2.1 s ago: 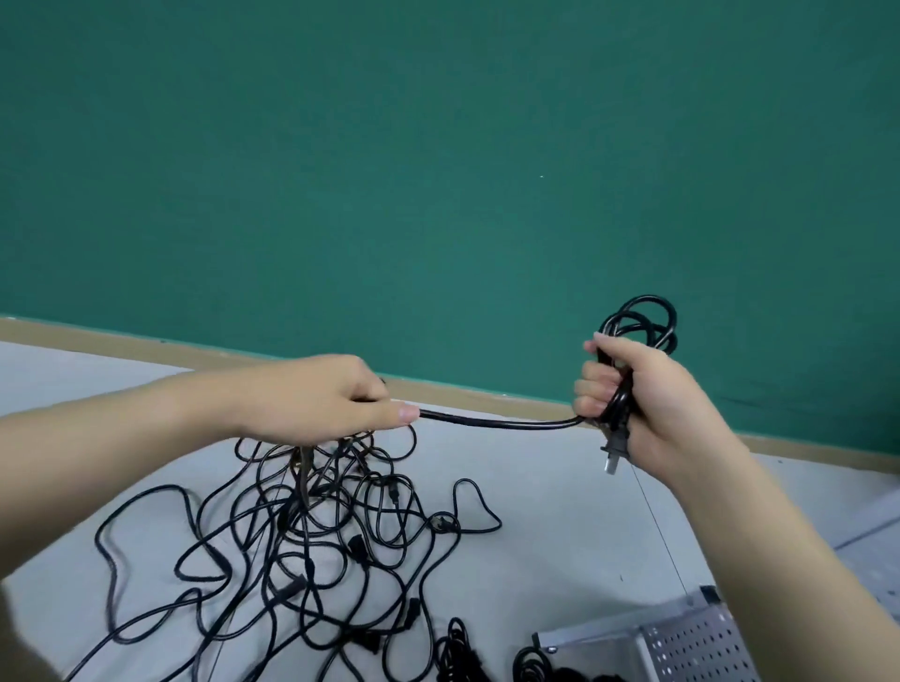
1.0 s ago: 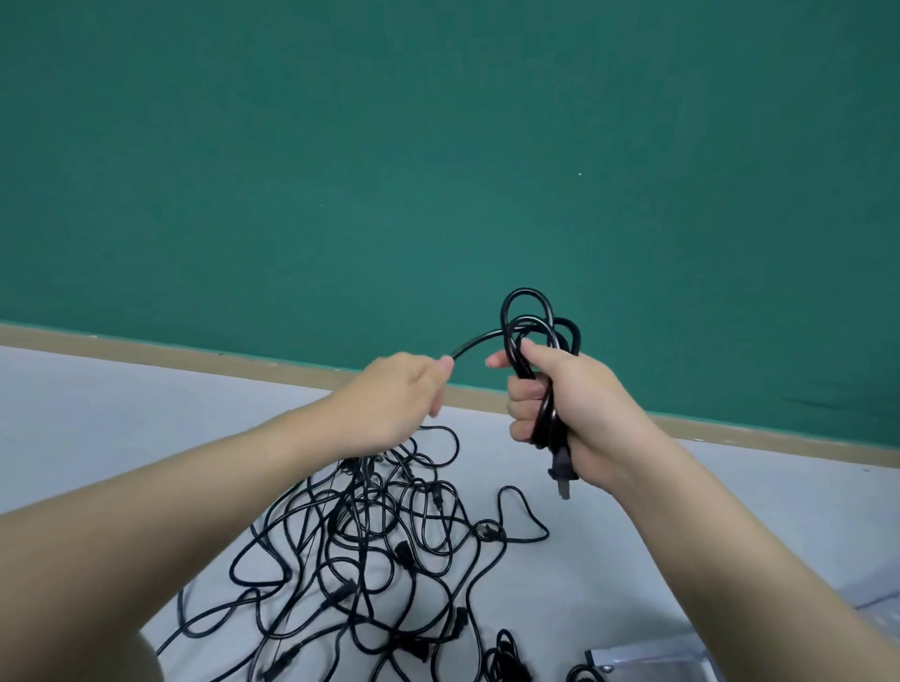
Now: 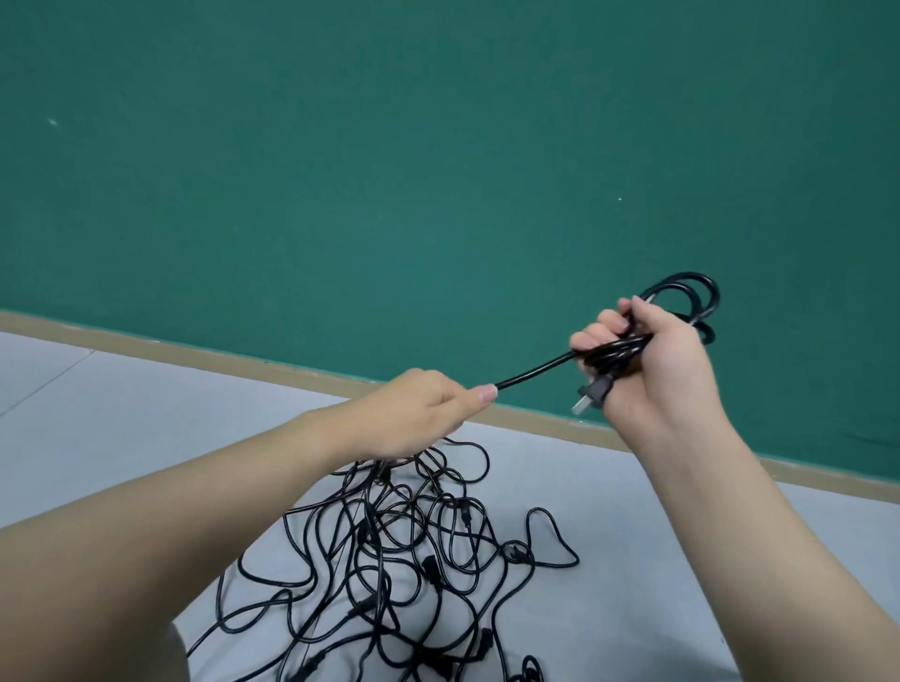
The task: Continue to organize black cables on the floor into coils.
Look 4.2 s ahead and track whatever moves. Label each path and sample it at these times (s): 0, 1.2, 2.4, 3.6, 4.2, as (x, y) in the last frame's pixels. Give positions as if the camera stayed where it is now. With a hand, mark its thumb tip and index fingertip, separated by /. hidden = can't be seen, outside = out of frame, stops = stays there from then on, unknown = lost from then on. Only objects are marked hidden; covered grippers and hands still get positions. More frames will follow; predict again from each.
long black power cable: (636, 342) (597, 338) (709, 343) (603, 318) (600, 316)
left hand: (505, 385)/(435, 421) (453, 283)/(403, 342) (526, 385)/(461, 412) (469, 299)/(442, 353) (526, 353)/(516, 410)
right hand: (616, 304)/(623, 315) (545, 372)/(508, 336) (674, 305)/(673, 301) (567, 307)/(522, 301) (523, 335)/(529, 300)

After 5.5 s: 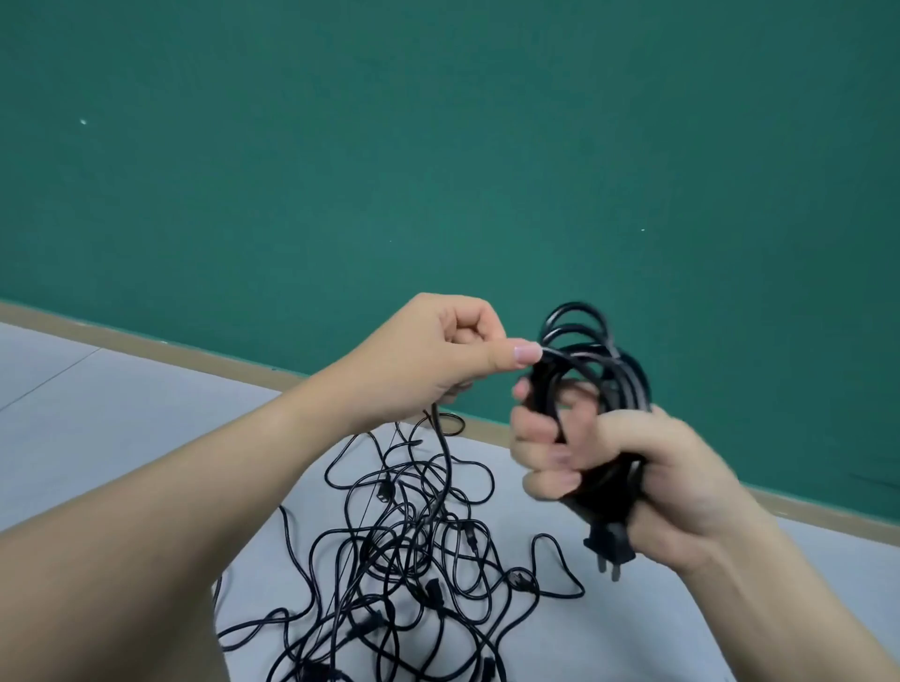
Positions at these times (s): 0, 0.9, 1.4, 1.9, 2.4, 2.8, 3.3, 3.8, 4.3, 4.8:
long black power cable: (602, 394) (674, 373) (635, 380) (554, 395) (596, 364) (658, 365) (549, 397) (606, 351) (575, 350) (585, 360)
left hand: (538, 351)/(491, 368) (575, 420)/(516, 473) (548, 369)/(540, 388) (531, 380)/(479, 389) (523, 382)/(493, 433) (539, 404)/(486, 462) (541, 354)/(492, 396) (492, 314)/(450, 369) (495, 347)/(446, 388) (539, 416)/(481, 454)
right hand: (566, 462)/(518, 390) (640, 381)/(631, 330) (612, 325)/(587, 354) (522, 466)/(501, 428) (567, 386)/(559, 364) (629, 355)/(634, 330) (525, 350)/(493, 364) (580, 355)/(576, 332) (529, 359)/(515, 353) (535, 381)/(516, 392)

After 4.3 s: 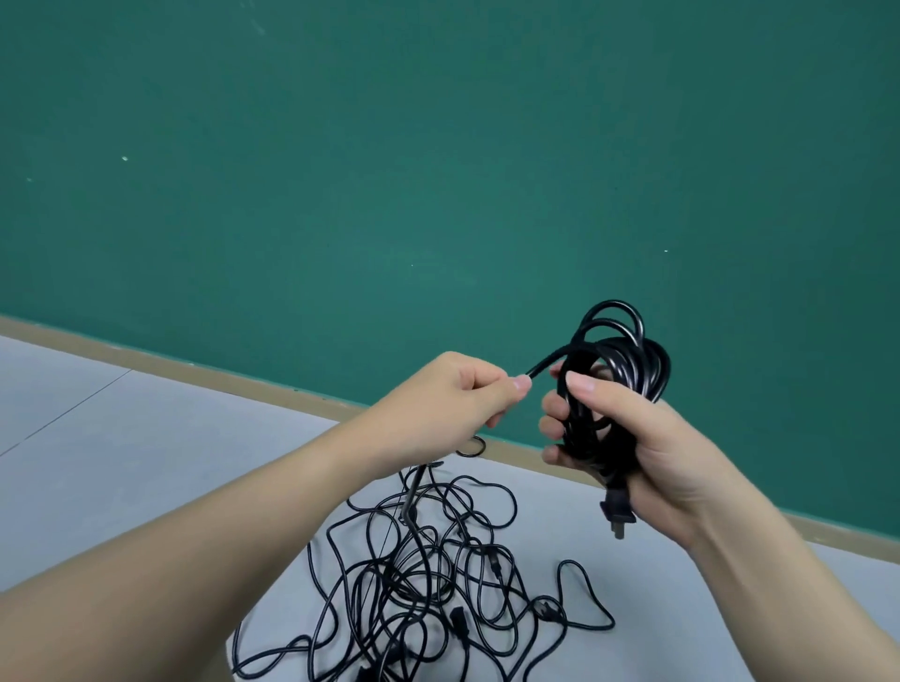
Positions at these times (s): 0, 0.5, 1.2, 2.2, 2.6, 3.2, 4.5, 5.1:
long black power cable: (613, 382) (623, 391) (676, 394) (680, 364) (603, 409) (719, 394) (670, 400) (613, 403)
left hand: (527, 376)/(479, 419) (574, 447)/(518, 487) (549, 444)/(495, 461) (520, 358)/(470, 414) (555, 422)/(497, 472) (587, 472)/(541, 512) (519, 360)/(489, 417) (559, 399)/(514, 466)
right hand: (571, 396)/(552, 386) (573, 414)/(551, 423) (635, 346)/(640, 374) (632, 380)/(615, 359) (540, 429)/(548, 452) (698, 336)/(699, 366) (672, 389)/(617, 359) (590, 432)/(541, 406)

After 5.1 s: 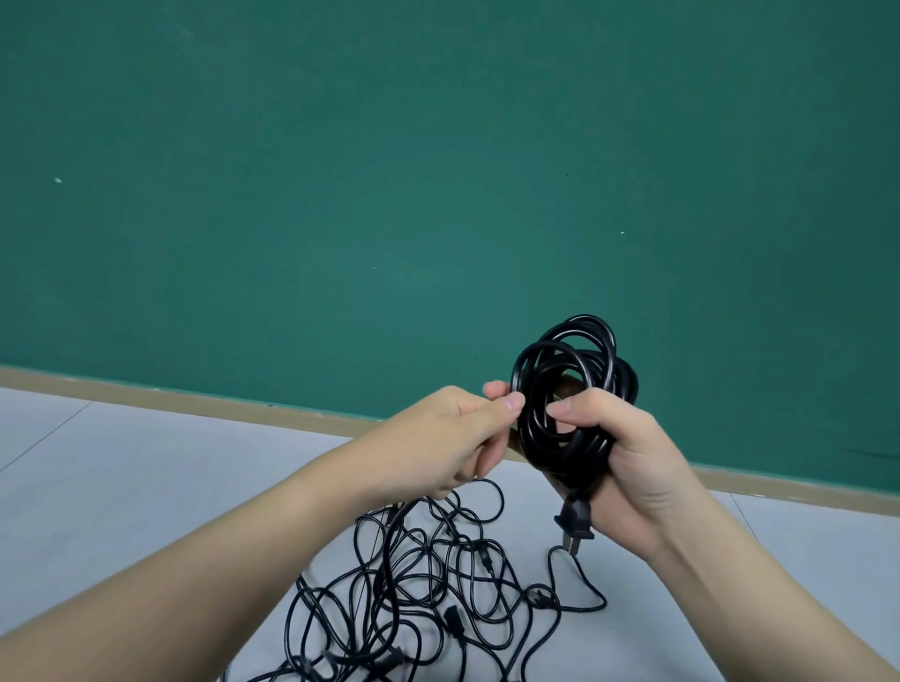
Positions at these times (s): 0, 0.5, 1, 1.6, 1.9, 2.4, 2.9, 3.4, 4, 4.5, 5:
long black power cable: (568, 391) (594, 388) (605, 382) (549, 402) (531, 461) (533, 472) (526, 488) (526, 539) (646, 453) (618, 475) (599, 462)
left hand: (518, 392)/(476, 464) (552, 415)/(502, 472) (548, 438)/(509, 469) (514, 414)/(481, 457) (540, 427)/(453, 459) (534, 491)/(520, 435) (573, 466)/(523, 445) (548, 411)/(512, 460) (540, 409)/(482, 451) (571, 468)/(510, 501) (558, 446)/(497, 476)
right hand: (546, 423)/(497, 400) (578, 361)/(566, 369) (575, 352)/(585, 362) (493, 396)/(500, 428) (499, 403)/(461, 457) (523, 547)/(478, 512) (494, 532)/(452, 514) (471, 543)/(447, 530) (593, 454)/(595, 449) (605, 412)/(582, 447) (574, 442)/(561, 417)

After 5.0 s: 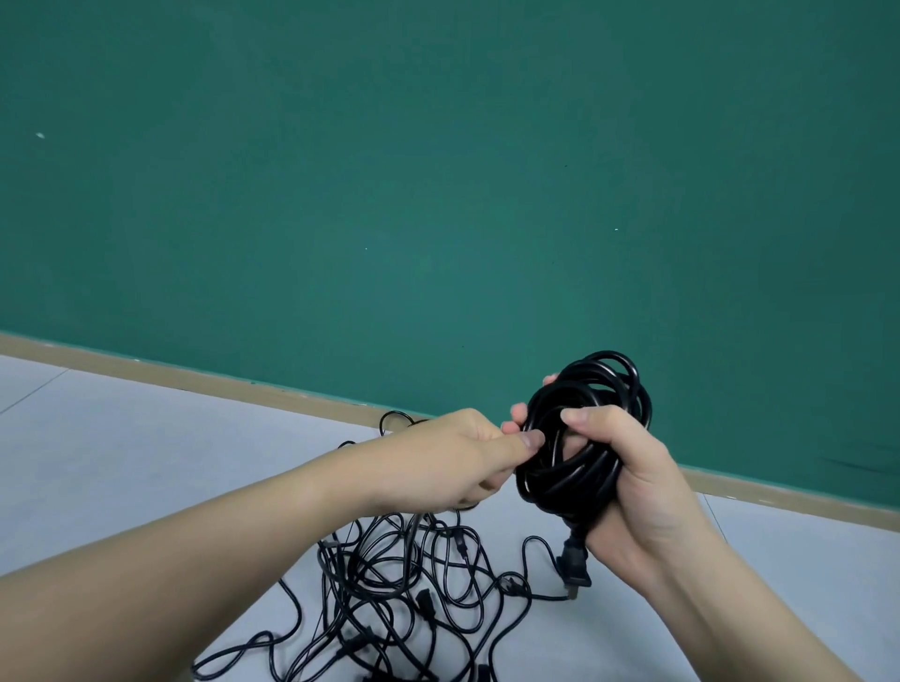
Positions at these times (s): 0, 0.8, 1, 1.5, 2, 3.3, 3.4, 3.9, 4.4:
long black power cable: (577, 447) (631, 429) (652, 433) (580, 371) (520, 424) (604, 402) (649, 391) (641, 401) (537, 450)
left hand: (537, 432)/(475, 457) (587, 423)/(531, 449) (609, 426)/(549, 445) (498, 396)/(466, 428) (487, 385)/(461, 417) (503, 419)/(454, 490) (487, 424)/(434, 491) (503, 403)/(456, 437) (524, 413)/(486, 451)
right hand: (553, 426)/(542, 401) (602, 387)/(605, 399) (634, 390)/(630, 397) (519, 340)/(541, 369) (462, 455)/(486, 434) (587, 369)/(577, 360) (641, 344)/(635, 348) (607, 349)/(608, 369) (474, 485)/(506, 453)

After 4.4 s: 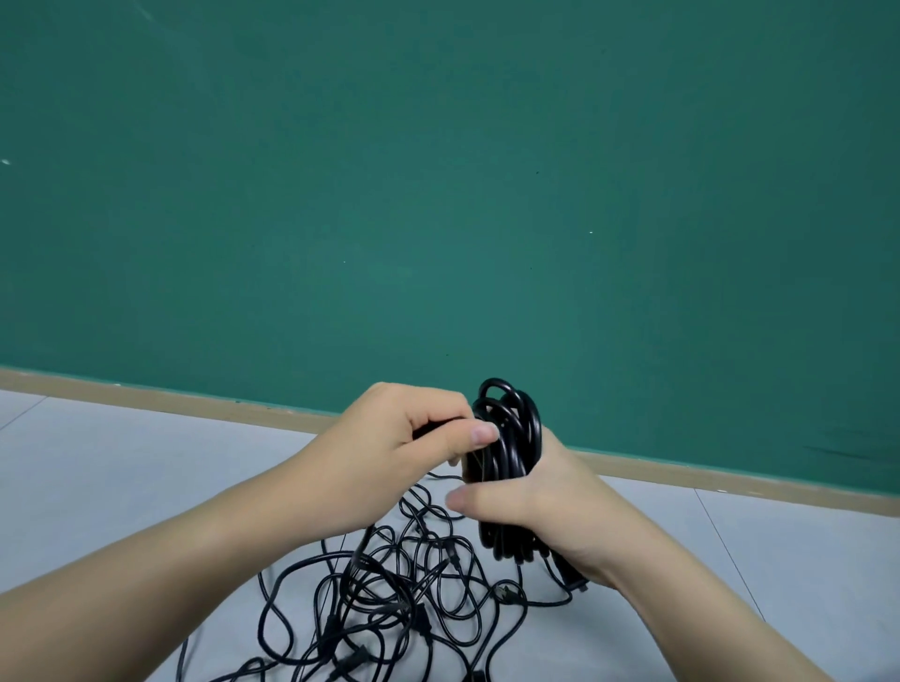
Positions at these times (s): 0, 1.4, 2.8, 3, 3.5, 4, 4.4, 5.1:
long black power cable: (509, 461) (617, 411) (522, 476) (545, 455) (571, 426) (591, 419) (639, 407) (503, 483)
left hand: (492, 425)/(457, 465) (491, 451)/(444, 515) (509, 423)/(454, 453) (500, 393)/(467, 451) (490, 420)/(447, 489) (514, 446)/(444, 532) (448, 434)/(421, 459) (485, 419)/(437, 448)
right hand: (447, 500)/(481, 465) (604, 369)/(599, 366) (499, 489)/(457, 463) (535, 464)/(481, 435) (565, 427)/(508, 389) (589, 382)/(556, 365) (620, 361)/(613, 371) (453, 492)/(439, 469)

